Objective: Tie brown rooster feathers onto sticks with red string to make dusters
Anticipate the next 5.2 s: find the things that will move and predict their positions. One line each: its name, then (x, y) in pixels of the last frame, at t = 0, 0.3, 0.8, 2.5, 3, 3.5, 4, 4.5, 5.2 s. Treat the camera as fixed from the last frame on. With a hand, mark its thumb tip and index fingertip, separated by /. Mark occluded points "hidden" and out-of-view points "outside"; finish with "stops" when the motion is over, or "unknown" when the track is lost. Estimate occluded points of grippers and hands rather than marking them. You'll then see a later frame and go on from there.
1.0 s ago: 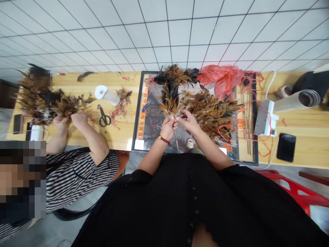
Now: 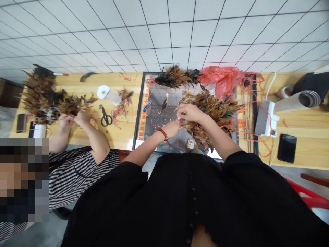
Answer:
feather duster on a stick: (191, 118) (192, 127) (191, 120) (158, 109) (158, 109) (170, 109) (169, 109) (167, 109) (171, 110)
red string: (180, 121) (183, 119) (184, 129) (182, 127) (182, 127) (182, 127) (182, 127) (182, 127) (174, 120)
brown feather tuft: hidden hidden hidden hidden (175, 110) (169, 115) (167, 114) hidden hidden
left hand: (179, 127)/(180, 126) (180, 126)/(182, 125) (178, 127)/(177, 122) (162, 118)/(163, 119) (162, 118)/(163, 119) (172, 120)/(173, 121) (172, 121)/(171, 122) (173, 120)/(171, 121) (176, 121)/(172, 122)
right hand: (180, 117)/(179, 119) (181, 121)/(182, 120) (189, 131)/(191, 132) unknown

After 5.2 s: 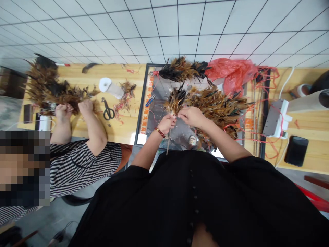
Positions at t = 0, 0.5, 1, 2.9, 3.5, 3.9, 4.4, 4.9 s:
feather duster on a stick: (175, 106) (190, 125) (185, 113) (168, 102) (173, 101) (169, 99) (171, 100) (163, 103)
left hand: (180, 118)/(175, 119) (177, 131)/(177, 127) (180, 129)/(174, 128) (171, 112)/(168, 116) (178, 112)/(176, 115) (174, 110)/(171, 115) (177, 111)/(174, 114) (169, 111)/(168, 115)

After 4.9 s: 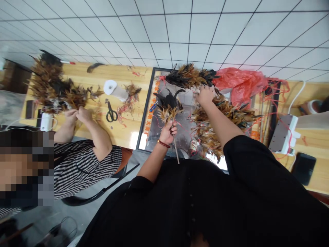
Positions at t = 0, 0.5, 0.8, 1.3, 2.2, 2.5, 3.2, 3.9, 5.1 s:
feather duster on a stick: (169, 111) (176, 111) (182, 110) (180, 108) (196, 143) (188, 127) (178, 116) (171, 115) (175, 114)
red string: (184, 130) (184, 130) (184, 130) (190, 130) (195, 137) (200, 143) (195, 141) (192, 140) (192, 140)
brown feather tuft: hidden hidden hidden hidden hidden hidden hidden (208, 102) (189, 125)
left hand: (174, 119)/(173, 123) (176, 118)/(177, 122) (184, 119)/(183, 125) (185, 119)/(178, 124) (180, 140)/(185, 137) (185, 142)/(181, 135) (182, 127)/(179, 129) (174, 126)/(173, 129) (176, 123)/(177, 125)
right hand: (196, 93)/(200, 90) (186, 117)/(182, 120) (182, 118)/(180, 120) (185, 124)/(183, 122) (184, 132)/(185, 133) (188, 137)/(189, 138) (191, 135)/(191, 136) (208, 100)/(206, 101) (190, 123)/(185, 124)

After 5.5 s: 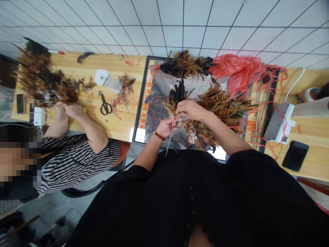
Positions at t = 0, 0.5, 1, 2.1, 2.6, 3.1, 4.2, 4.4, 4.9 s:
feather duster on a stick: (175, 104) (174, 103) (169, 103) (176, 104) (177, 102) (178, 102) (183, 114) (177, 105) (164, 102)
red string: (184, 128) (184, 128) (184, 128) (183, 124) (182, 118) (181, 119) (189, 130) (185, 124) (181, 123)
brown feather tuft: (184, 122) (171, 123) hidden hidden hidden hidden hidden hidden hidden
brown feather tuft: hidden hidden (197, 102) (184, 110) hidden hidden hidden hidden hidden
left hand: (176, 116)/(178, 118) (175, 114)/(176, 115) (175, 112)/(174, 114) (182, 114)/(177, 119) (184, 116)/(176, 117) (177, 117)/(174, 114) (184, 129)/(178, 129) (178, 118)/(177, 124) (172, 115)/(169, 116)
right hand: (177, 113)/(175, 116) (179, 124)/(175, 117) (195, 108)/(194, 108) (179, 118)/(181, 121) (182, 117)/(179, 120) (183, 117)/(180, 120) (181, 124)/(186, 127) (184, 125)/(186, 126) (199, 104)/(197, 104)

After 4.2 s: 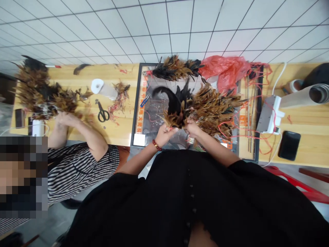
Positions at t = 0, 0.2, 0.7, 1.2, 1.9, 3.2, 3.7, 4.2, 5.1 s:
feather duster on a stick: (176, 114) (170, 107) (158, 105) (161, 104) (165, 104) (169, 101) (168, 100) (177, 106) (181, 108)
red string: (181, 128) (178, 123) (174, 123) (174, 123) (174, 123) (174, 123) (175, 117) (171, 120) (174, 123)
brown feather tuft: hidden hidden (192, 101) (191, 101) (177, 109) (176, 106) hidden hidden hidden
left hand: (178, 128)/(173, 129) (172, 118)/(171, 125) (167, 116)/(164, 118) (167, 115)/(166, 116) (175, 117)/(173, 117) (180, 114)/(176, 116) (175, 112)/(171, 114) (169, 121)/(169, 117) (182, 128)/(181, 127)
right hand: (176, 125)/(181, 127) (178, 125)/(182, 126) (192, 104)/(190, 104) (185, 107)/(187, 107) (173, 115)/(177, 112) (171, 110)/(179, 114) (174, 117)/(176, 119) (173, 119)/(173, 123) unknown

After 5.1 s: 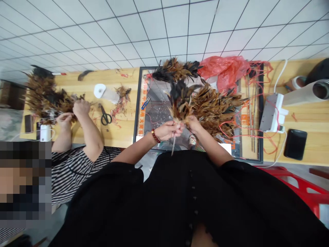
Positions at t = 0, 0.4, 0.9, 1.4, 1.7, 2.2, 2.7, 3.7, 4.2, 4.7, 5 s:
feather duster on a stick: (180, 108) (167, 108) (160, 102) (158, 102) (165, 102) (165, 100) (171, 106) (196, 141) (179, 111) (159, 108) (160, 106)
red string: (174, 123) (176, 124) (175, 124) (175, 124) (175, 124) (175, 124) (171, 120) hidden (180, 126) (167, 119) (168, 128)
brown feather tuft: hidden hidden (196, 95) (196, 86) (180, 104) (178, 106) hidden hidden hidden hidden hidden
left hand: (182, 128)/(181, 127) (169, 121)/(169, 121) (167, 116)/(165, 116) (167, 112)/(165, 113) (171, 113)/(170, 114) (174, 116)/(171, 117) (172, 119)/(168, 117) (186, 134)/(187, 131) (179, 126)/(177, 127) (165, 120)/(164, 122) (165, 117)/(164, 119)

